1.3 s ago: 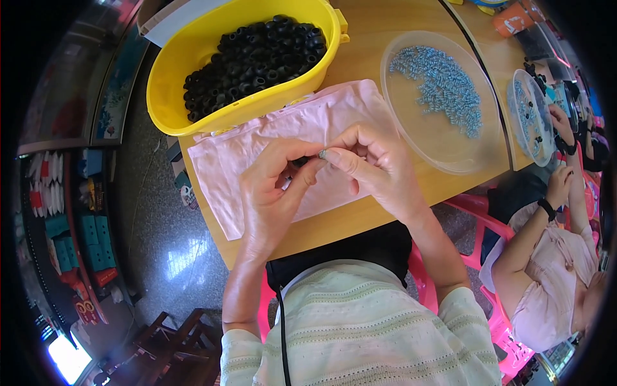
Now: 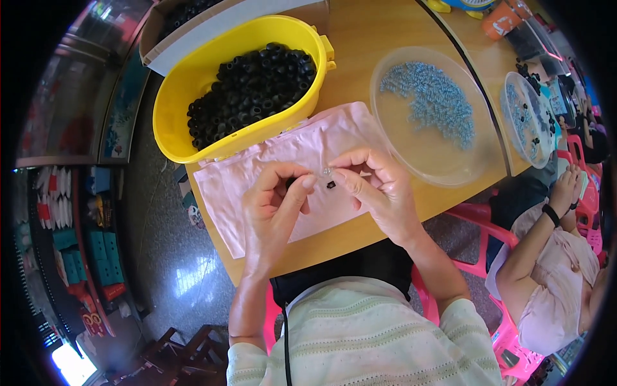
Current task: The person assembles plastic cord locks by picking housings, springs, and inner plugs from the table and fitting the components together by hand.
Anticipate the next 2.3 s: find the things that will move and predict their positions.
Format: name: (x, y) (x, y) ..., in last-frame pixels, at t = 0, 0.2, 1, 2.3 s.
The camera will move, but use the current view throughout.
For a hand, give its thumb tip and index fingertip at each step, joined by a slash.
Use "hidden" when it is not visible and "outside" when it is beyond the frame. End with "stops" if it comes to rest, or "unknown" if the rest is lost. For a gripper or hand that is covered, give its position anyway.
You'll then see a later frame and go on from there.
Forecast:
black cord lock housing: (290, 182) (291, 192) (293, 233) (307, 236)
small metal spring: (326, 171) (336, 163) hidden (317, 232)
left hand: (311, 181)/(312, 176) (312, 175)/(312, 164) (291, 246)/(286, 222) (309, 246)/(283, 202)
right hand: (340, 177)/(338, 172) (344, 170)/(345, 163) (357, 180)/(354, 173) (330, 233)/(328, 224)

